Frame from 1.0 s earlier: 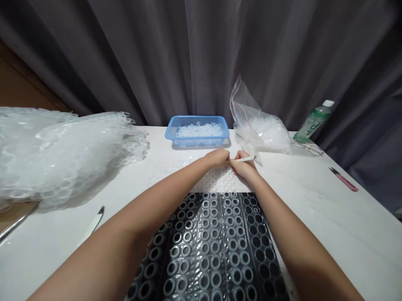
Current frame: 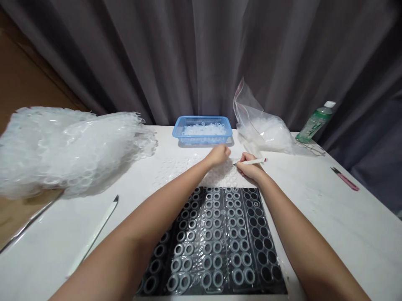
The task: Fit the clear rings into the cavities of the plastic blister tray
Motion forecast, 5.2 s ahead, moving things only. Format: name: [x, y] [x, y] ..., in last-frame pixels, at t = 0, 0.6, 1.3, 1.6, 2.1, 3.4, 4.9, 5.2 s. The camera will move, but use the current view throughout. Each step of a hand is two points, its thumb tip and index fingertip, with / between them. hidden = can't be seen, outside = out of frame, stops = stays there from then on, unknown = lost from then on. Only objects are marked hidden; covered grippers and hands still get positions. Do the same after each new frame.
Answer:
white pen-shaped craft tool: [251, 162] [253, 162] [258, 169] [256, 171] [259, 172] [262, 179] [272, 185] [272, 184]
left hand: [227, 151]/[228, 156] [234, 170]/[232, 171] [234, 173]/[233, 174] [235, 173]/[233, 173] [235, 173]/[230, 174] [238, 183]/[236, 185] [199, 278]/[199, 272] [200, 283]/[202, 284]
right hand: [238, 165]/[242, 163] [239, 168]/[242, 166] [242, 172]/[246, 172] [240, 173]/[244, 173] [243, 176]/[248, 175] [246, 184]/[248, 182] [250, 192]/[254, 191] [250, 192]/[253, 191]

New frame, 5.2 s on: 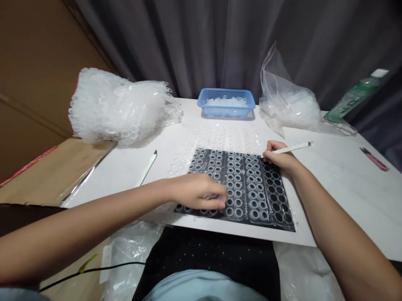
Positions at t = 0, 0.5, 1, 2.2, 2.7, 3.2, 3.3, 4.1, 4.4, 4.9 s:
white pen-shaped craft tool: [288, 149] [279, 146] [276, 145] [280, 145] [278, 148] [277, 148] [279, 149] [289, 158] [287, 161] [286, 163]
left hand: [222, 203]/[223, 206] [250, 143]/[242, 150] [254, 151]/[248, 154] [259, 135]/[251, 144] [254, 162]/[252, 165] [255, 149]/[249, 158] [257, 158]/[249, 164] [265, 153]/[256, 160] [259, 175]/[257, 174] [263, 166]/[252, 174]
right hand: [265, 156]/[269, 154] [262, 151]/[264, 149] [259, 151]/[264, 149] [261, 155]/[265, 152] [262, 158]/[264, 155] [261, 160]/[264, 157] [262, 161]/[265, 158] [266, 168]/[270, 165] [267, 172]/[269, 169] [266, 175]/[270, 171]

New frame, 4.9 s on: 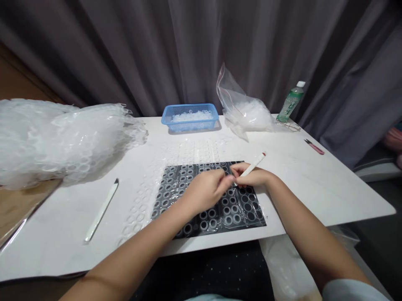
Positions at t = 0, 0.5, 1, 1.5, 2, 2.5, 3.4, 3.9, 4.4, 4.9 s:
white pen-shaped craft tool: [251, 168] [250, 172] [250, 174] [248, 174] [257, 179] [263, 188] [274, 205] [274, 207] [293, 218] [278, 213]
left hand: [229, 177]/[221, 186] [233, 194]/[228, 196] [235, 199]/[227, 206] [233, 201]/[229, 205] [234, 208]/[230, 212] [236, 210]/[233, 213] [238, 214]/[234, 214] [233, 215]/[231, 217] [186, 114]/[186, 117] [175, 113]/[172, 113]
right hand: [237, 183]/[239, 179] [239, 189]/[240, 183] [241, 192]/[241, 188] [242, 195]/[241, 190] [246, 201]/[246, 195] [247, 205]/[248, 199] [252, 214]/[255, 213] [252, 215]/[255, 214] [253, 209]/[260, 210] [248, 205]/[253, 208]

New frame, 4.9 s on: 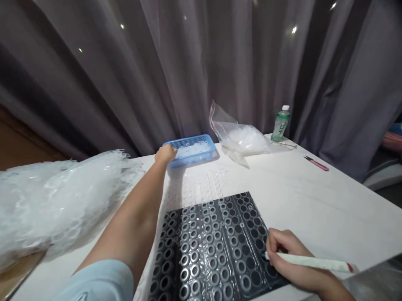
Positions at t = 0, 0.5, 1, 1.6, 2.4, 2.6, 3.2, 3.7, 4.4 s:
white pen-shaped craft tool: [311, 263] [313, 265] [314, 259] [309, 292] [304, 280] [300, 283] [293, 263] [287, 256] [281, 250]
left hand: [176, 150]/[174, 151] [181, 152]/[178, 150] [178, 151]/[177, 155] [256, 290]/[250, 286] [250, 271]/[242, 269] [250, 272]/[244, 271] [243, 256]/[242, 255] [231, 234]/[226, 249] [224, 221]/[221, 238]
right hand: [271, 253]/[278, 258] [270, 255]/[278, 260] [270, 250]/[280, 254] [266, 273]/[281, 287] [260, 259]/[274, 273] [259, 260]/[272, 273] [254, 247]/[266, 258] [252, 244]/[263, 253] [248, 238]/[259, 248]

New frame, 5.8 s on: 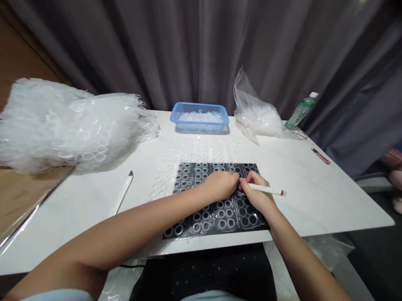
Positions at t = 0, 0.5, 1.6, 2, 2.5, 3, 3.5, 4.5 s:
white pen-shaped craft tool: [264, 189] [267, 180] [258, 174] [266, 171] [258, 172] [258, 159] [254, 161] [251, 155]
left hand: [238, 182]/[234, 183] [236, 165]/[229, 171] [234, 169]/[234, 166] [231, 171]/[230, 172] [234, 171]/[232, 172] [230, 150]/[225, 155] [232, 164]/[230, 166] [228, 142]/[225, 146]
right hand: [241, 179]/[248, 186] [241, 174]/[248, 179] [236, 168]/[242, 173] [245, 169]/[249, 172] [239, 168]/[243, 171] [239, 161]/[244, 162] [238, 163]/[242, 164] [237, 156]/[241, 157]

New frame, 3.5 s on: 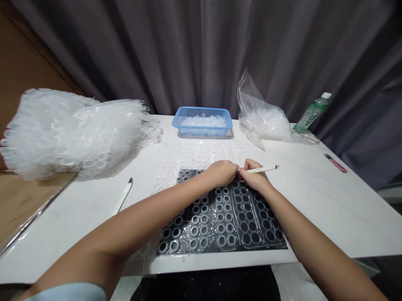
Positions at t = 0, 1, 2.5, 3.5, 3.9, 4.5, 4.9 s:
white pen-shaped craft tool: [259, 170] [256, 163] [250, 151] [250, 149] [249, 145] stops
left hand: [235, 172]/[233, 174] [231, 149]/[228, 153] [229, 155]/[229, 153] [229, 155]/[229, 154] [219, 132]/[220, 137] [228, 149]/[226, 150] [224, 134]/[222, 136]
right hand: [241, 171]/[246, 172] [241, 164]/[245, 165] [236, 156]/[239, 156] [235, 152]/[239, 152] [235, 150]/[238, 150] [234, 148]/[238, 148] [234, 144]/[237, 145]

